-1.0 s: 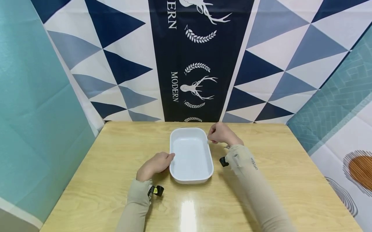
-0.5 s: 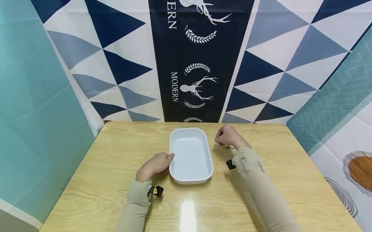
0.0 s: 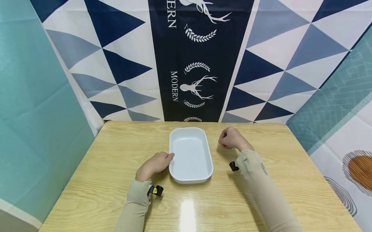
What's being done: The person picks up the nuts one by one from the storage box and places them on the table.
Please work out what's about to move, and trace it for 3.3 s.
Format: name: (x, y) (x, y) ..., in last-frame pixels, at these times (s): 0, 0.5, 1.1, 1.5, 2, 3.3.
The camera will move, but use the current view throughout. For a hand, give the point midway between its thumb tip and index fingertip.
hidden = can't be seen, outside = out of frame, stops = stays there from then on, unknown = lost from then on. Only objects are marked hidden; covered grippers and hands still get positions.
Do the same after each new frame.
right hand: (227, 143) (232, 143) (233, 143) (238, 143) (246, 146) (253, 150)

